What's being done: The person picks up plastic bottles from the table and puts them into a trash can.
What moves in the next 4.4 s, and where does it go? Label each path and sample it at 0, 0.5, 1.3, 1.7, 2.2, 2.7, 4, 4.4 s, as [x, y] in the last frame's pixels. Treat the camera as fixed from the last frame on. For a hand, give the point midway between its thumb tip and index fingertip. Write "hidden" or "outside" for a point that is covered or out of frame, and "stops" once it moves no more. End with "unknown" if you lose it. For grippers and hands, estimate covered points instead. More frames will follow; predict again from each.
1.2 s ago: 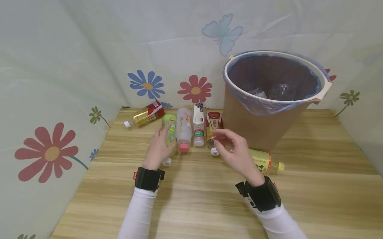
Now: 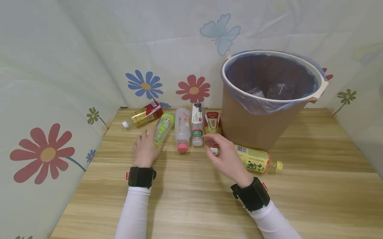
green-label plastic bottle: [162, 131] [162, 131] [161, 127] [170, 117] [193, 115] [210, 119] [217, 133] [222, 125]
left hand: [164, 135] [164, 135] [162, 130] [171, 121] [193, 122] [208, 128] [202, 129] [202, 127]
right hand: [207, 142] [203, 145] [205, 143] [210, 139] [215, 133] [225, 123] [221, 127] [227, 117]

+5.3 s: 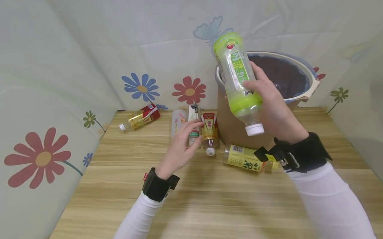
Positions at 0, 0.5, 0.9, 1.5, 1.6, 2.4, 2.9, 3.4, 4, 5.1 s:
green-label plastic bottle: [238, 81] [255, 60] [261, 59] [252, 82] stops
large red and gold bottle: [141, 118] [141, 118] [141, 118] [141, 118] [141, 118] [141, 118] [141, 118] [141, 118] [143, 117] [149, 124]
left hand: [206, 130] [206, 129] [206, 130] [206, 130] [206, 130] [194, 127] [176, 122] [160, 115] [153, 118] [153, 126]
right hand: [247, 72] [260, 52] [266, 50] [268, 53] [266, 53] [247, 70] [218, 102] [190, 121] [186, 131] [191, 130]

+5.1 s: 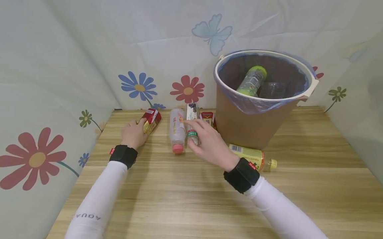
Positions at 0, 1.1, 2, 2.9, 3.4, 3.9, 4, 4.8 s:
large red and gold bottle: [147, 124] [152, 125] [192, 122] [203, 129] [211, 130] [213, 132] [214, 133] [219, 104]
left hand: [151, 126] [158, 123] [194, 118] [203, 121] stops
right hand: [190, 131] [193, 131] [217, 127] [217, 124] [218, 124] [219, 125] [219, 125] [221, 98]

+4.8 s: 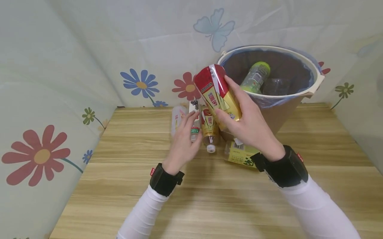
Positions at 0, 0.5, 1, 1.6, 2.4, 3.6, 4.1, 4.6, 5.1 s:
large red and gold bottle: [220, 101] [251, 55] [275, 46] [278, 87] stops
pink-capped plastic bottle: [178, 121] [178, 121] [178, 121] [178, 121] [178, 121] [180, 127] [178, 129] [175, 129] [176, 119]
left hand: [203, 121] [206, 123] [207, 123] [206, 123] [194, 117] [189, 115] [188, 121] [183, 122] [183, 112]
right hand: [222, 95] [256, 46] [277, 42] [278, 43] [260, 63] [212, 126] [211, 132] [212, 132] [215, 129]

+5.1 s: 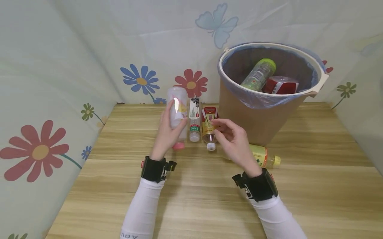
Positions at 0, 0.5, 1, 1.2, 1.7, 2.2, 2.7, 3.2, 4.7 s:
pink-capped plastic bottle: [177, 116] [189, 111] [203, 117] [204, 117] [212, 120] [213, 121] [213, 122] [211, 110] [255, 62]
left hand: [184, 109] [190, 107] [204, 113] [205, 112] [202, 113] [201, 110] [198, 113] [189, 107] [202, 106]
right hand: [216, 127] [221, 121] [217, 120] [217, 120] [219, 120] [217, 121] [218, 119] [220, 105] [269, 41]

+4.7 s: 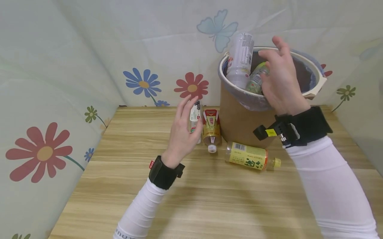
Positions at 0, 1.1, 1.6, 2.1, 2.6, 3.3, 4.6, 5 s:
clear white-label water bottle: [196, 118] [196, 118] [196, 118] [196, 118] [196, 122] [187, 129] [176, 139] [174, 139]
left hand: [202, 108] [204, 112] [197, 110] [198, 108] [203, 117] [190, 133] stops
right hand: [268, 46] [239, 70] [237, 84] [224, 120] [222, 129] [219, 134] stops

